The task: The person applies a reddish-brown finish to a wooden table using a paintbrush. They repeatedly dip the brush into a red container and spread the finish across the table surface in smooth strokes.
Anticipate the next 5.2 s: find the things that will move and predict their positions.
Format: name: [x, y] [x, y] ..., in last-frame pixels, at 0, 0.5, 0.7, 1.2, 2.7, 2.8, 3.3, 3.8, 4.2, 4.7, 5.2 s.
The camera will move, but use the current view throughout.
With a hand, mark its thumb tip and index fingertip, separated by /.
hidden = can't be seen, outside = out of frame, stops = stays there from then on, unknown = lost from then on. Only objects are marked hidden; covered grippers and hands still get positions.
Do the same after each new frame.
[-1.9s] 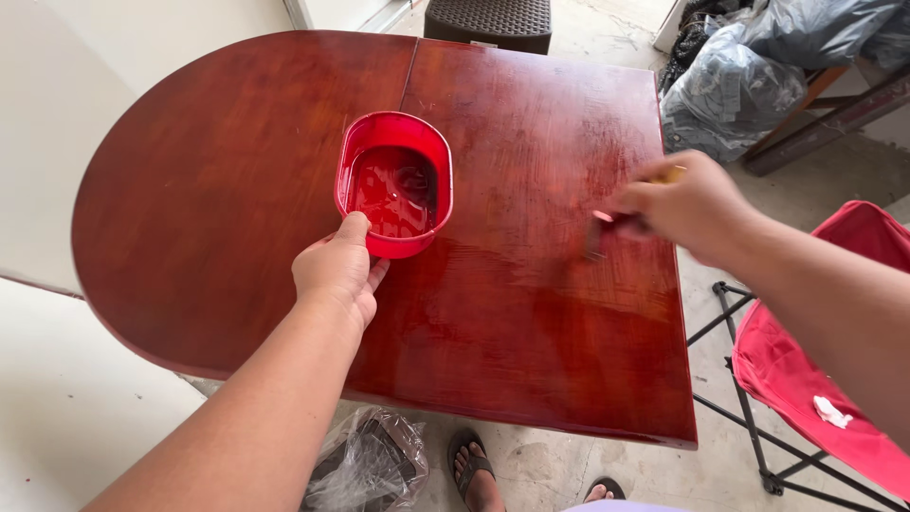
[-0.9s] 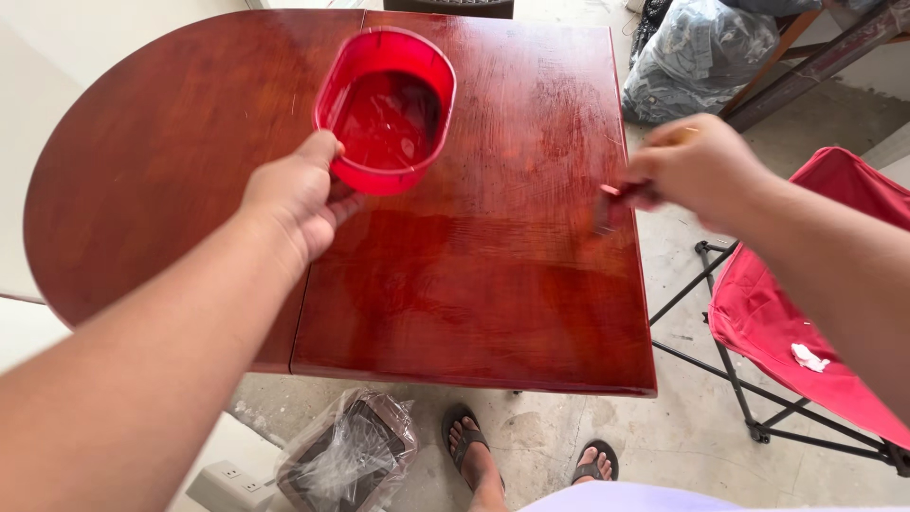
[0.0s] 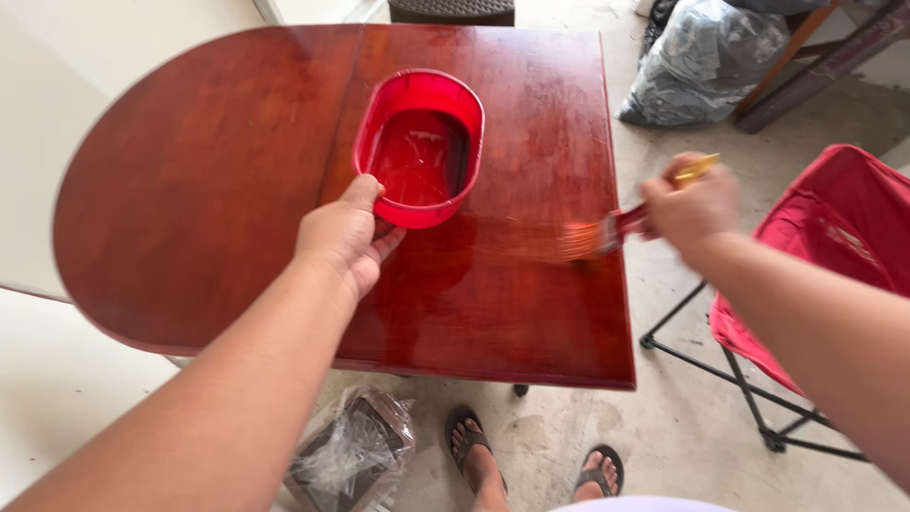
red plastic container: [418, 148] [450, 144] [460, 149] [456, 147] [432, 139] [419, 136] [368, 153] [341, 173] [311, 166] [305, 154] [377, 139]
paintbrush with red and yellow handle: [634, 216] [653, 233] [602, 212] [579, 224] [638, 235] [703, 215] [504, 183] [550, 215] [606, 211] [629, 229] [612, 246]
left hand: [375, 181]/[381, 185] [409, 174]/[414, 181] [418, 176]/[424, 182] [415, 174]/[423, 181] [386, 173]/[393, 178] [376, 171]/[383, 177] [333, 192]/[337, 198] [311, 220]/[315, 223] [282, 221]/[288, 223] [278, 200]/[285, 202] [343, 177]/[350, 184]
right hand: [633, 177]/[642, 181] [639, 208]/[658, 211] [606, 204]/[626, 208] [603, 210]/[618, 211] [633, 207]/[656, 209] [693, 198]/[712, 203] [511, 182]/[525, 169] [553, 205]/[564, 201] [575, 186]/[589, 188] [610, 204]/[627, 208] [609, 223]/[620, 227]

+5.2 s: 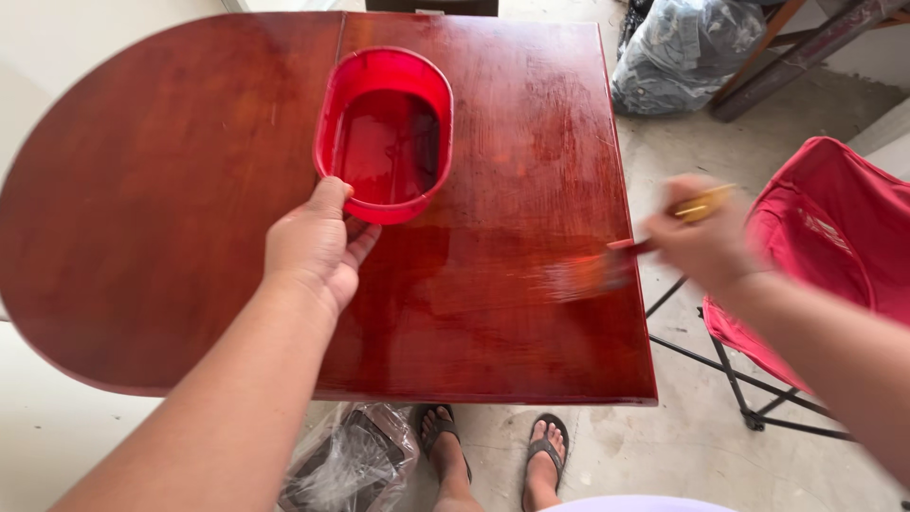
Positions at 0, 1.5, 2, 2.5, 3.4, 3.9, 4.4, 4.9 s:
red plastic container: [384, 135] [529, 161] [485, 177] [491, 172] [408, 118] [358, 77] [352, 105] [256, 153]
paintbrush with red and yellow handle: [641, 246] [689, 129] [733, 213] [737, 226] [683, 197] [560, 188] [465, 188] [439, 161]
left hand: [348, 178]/[354, 185] [488, 202]/[477, 203] [448, 211]/[439, 221] [452, 208]/[445, 216] [359, 147]/[367, 147] [298, 81]/[310, 81] [299, 131]/[308, 136] [208, 194]/[216, 201]
right hand: [637, 221]/[652, 226] [704, 105]/[741, 107] [707, 190]/[733, 195] [715, 200]/[738, 205] [661, 160]/[681, 166] [554, 167]/[563, 165] [471, 166]/[483, 158] [430, 144]/[434, 141]

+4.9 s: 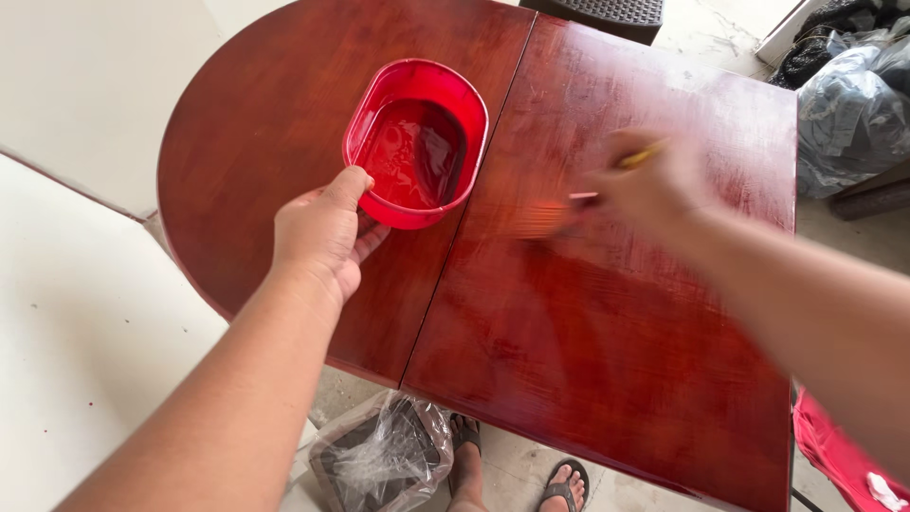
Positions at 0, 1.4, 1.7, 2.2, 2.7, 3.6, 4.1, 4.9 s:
red plastic container: [415, 144] [448, 53] [477, 53] [463, 72] [413, 96] [441, 101] [489, 107] [542, 115]
paintbrush with red and yellow handle: [587, 198] [563, 30] [557, 51] [588, 39] [608, 177] [636, 209] [735, 244] [600, 219]
left hand: [362, 173]/[361, 179] [395, 54]/[400, 66] [421, 59]/[424, 73] [414, 83]/[404, 93] [371, 112]/[363, 128] [395, 110]/[390, 126] [441, 116]/[436, 130] [494, 120]/[490, 137]
right hand: [582, 178]/[590, 177] [575, 21]/[592, 15] [560, 46]/[576, 37] [603, 32]/[617, 27] [580, 156]/[587, 158] [610, 178]/[612, 181] [715, 223]/[730, 230] [623, 215]/[637, 214]

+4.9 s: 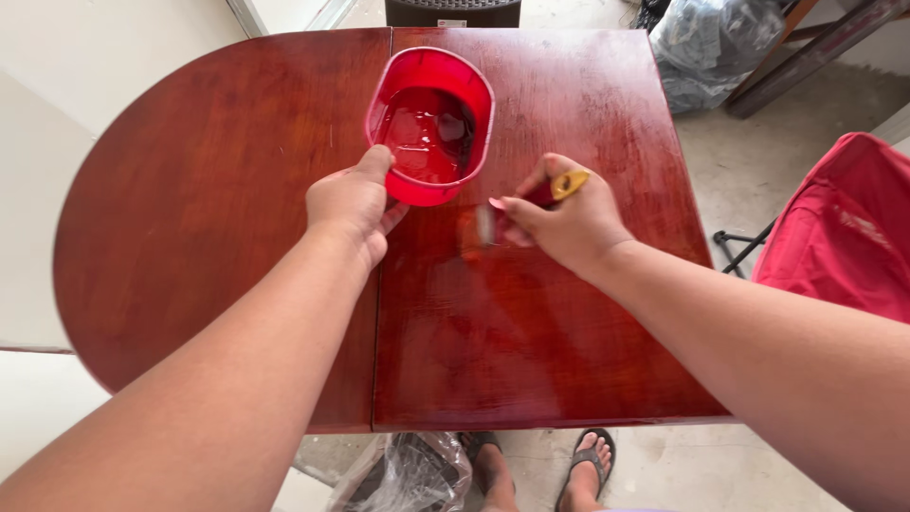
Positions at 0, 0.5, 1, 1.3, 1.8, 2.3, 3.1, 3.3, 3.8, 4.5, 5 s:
red plastic container: [429, 127] [463, 126] [510, 125] [534, 117] [470, 131] [487, 120] [531, 138] [549, 141] [558, 104] [556, 123] [502, 93]
paintbrush with red and yellow handle: [519, 208] [557, 211] [646, 79] [622, 101] [671, 191] [693, 208] [648, 222] [772, 204] [790, 188] [732, 240] [570, 198]
left hand: [384, 147]/[388, 161] [421, 143]/[420, 157] [470, 149]/[460, 153] [490, 143]/[478, 145] [438, 151]/[423, 163] [449, 142]/[439, 153] [493, 156]/[485, 166] [502, 162]/[498, 171] [510, 116]/[509, 123] [503, 141]/[506, 148] [446, 116]/[451, 123]
right hand: [538, 197]/[549, 192] [570, 197]/[583, 193] [651, 77]/[675, 76] [619, 96]/[642, 96] [662, 164]/[672, 166] [682, 189]/[696, 190] [673, 202]/[685, 204] [761, 189]/[774, 190] [770, 169]/[786, 170] [757, 220]/[769, 221] [600, 181]/[608, 171]

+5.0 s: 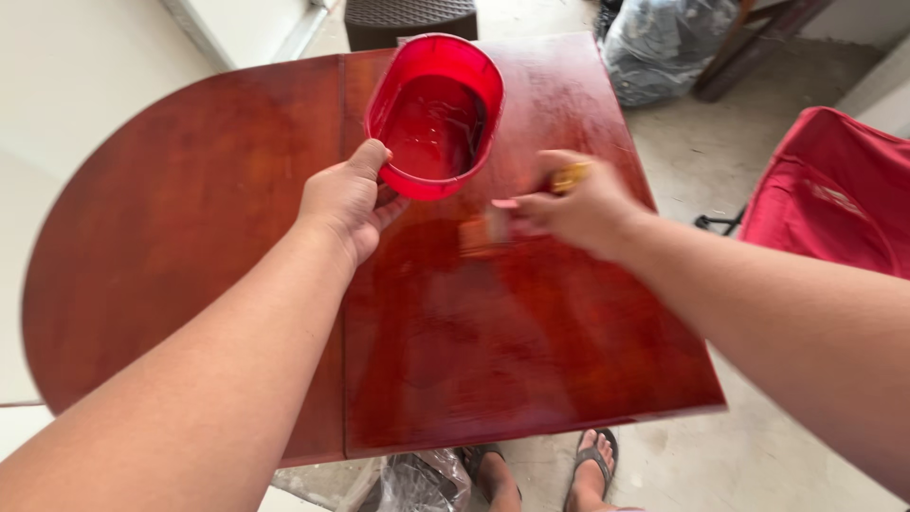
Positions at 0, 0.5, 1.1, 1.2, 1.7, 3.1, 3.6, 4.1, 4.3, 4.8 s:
red plastic container: [434, 117] [356, 140] [261, 210] [270, 219] [280, 227] [289, 233] [297, 234] [354, 246] [395, 237] [398, 194]
paintbrush with red and yellow handle: [522, 212] [522, 203] [588, 206] [549, 192] [481, 235] [379, 403] [374, 458] [704, 379] [498, 387] [467, 274]
left hand: [379, 144]/[387, 151] [300, 173]/[308, 178] [220, 266]/[227, 270] [230, 275]/[236, 279] [239, 288]/[246, 289] [243, 274]/[255, 273] [243, 258]/[254, 259] [309, 290]/[318, 288] [350, 280]/[356, 279] [347, 195]/[354, 198]
right hand: [549, 193]/[556, 181] [535, 182]/[544, 164] [548, 190]/[556, 190] [521, 191]/[532, 190] [474, 242]/[477, 232] [400, 372]/[407, 368] [427, 451]/[430, 439] [631, 375]/[643, 370] [519, 387]/[531, 374] [481, 275]/[491, 266]

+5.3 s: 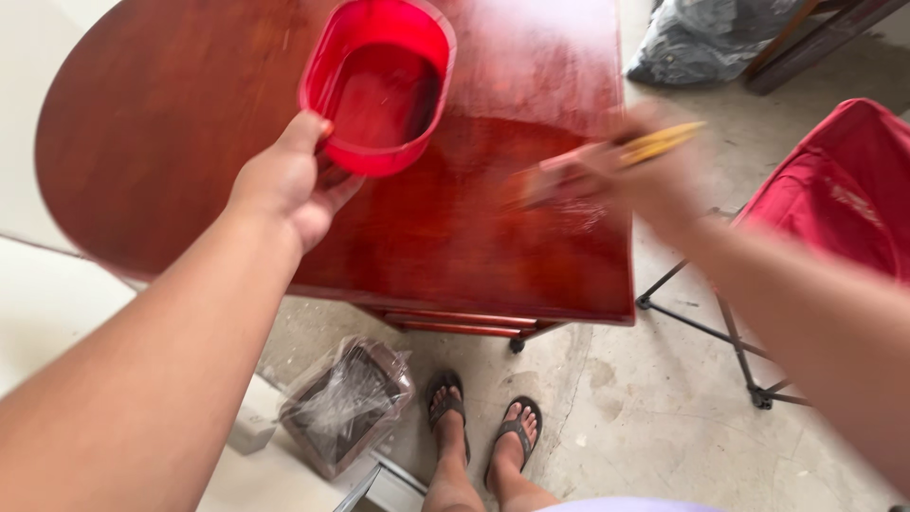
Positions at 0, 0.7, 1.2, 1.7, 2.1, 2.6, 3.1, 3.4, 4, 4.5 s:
red plastic container: [377, 85] [356, 86] [277, 2] [204, 21] [222, 32] outside [246, 24] [235, 23] [237, 10] [266, 3]
paintbrush with red and yellow handle: [597, 164] [504, 235] [426, 144] [391, 64] outside outside [389, 25] outside [353, 54] [406, 86]
left hand: [322, 118]/[333, 118] [311, 126]/[314, 128] [223, 40]/[236, 44] [160, 47]/[171, 54] [175, 61]/[185, 72] [239, 37]/[235, 33] [213, 42]/[209, 60] [199, 43]/[199, 61] [192, 31]/[196, 47] [219, 25]/[223, 40]
right hand: [567, 158]/[578, 151] [520, 239]/[526, 231] [440, 148]/[450, 143] [401, 49]/[409, 40] outside outside [399, 12]/[404, 6] outside [357, 29]/[355, 9] [425, 73]/[428, 70]

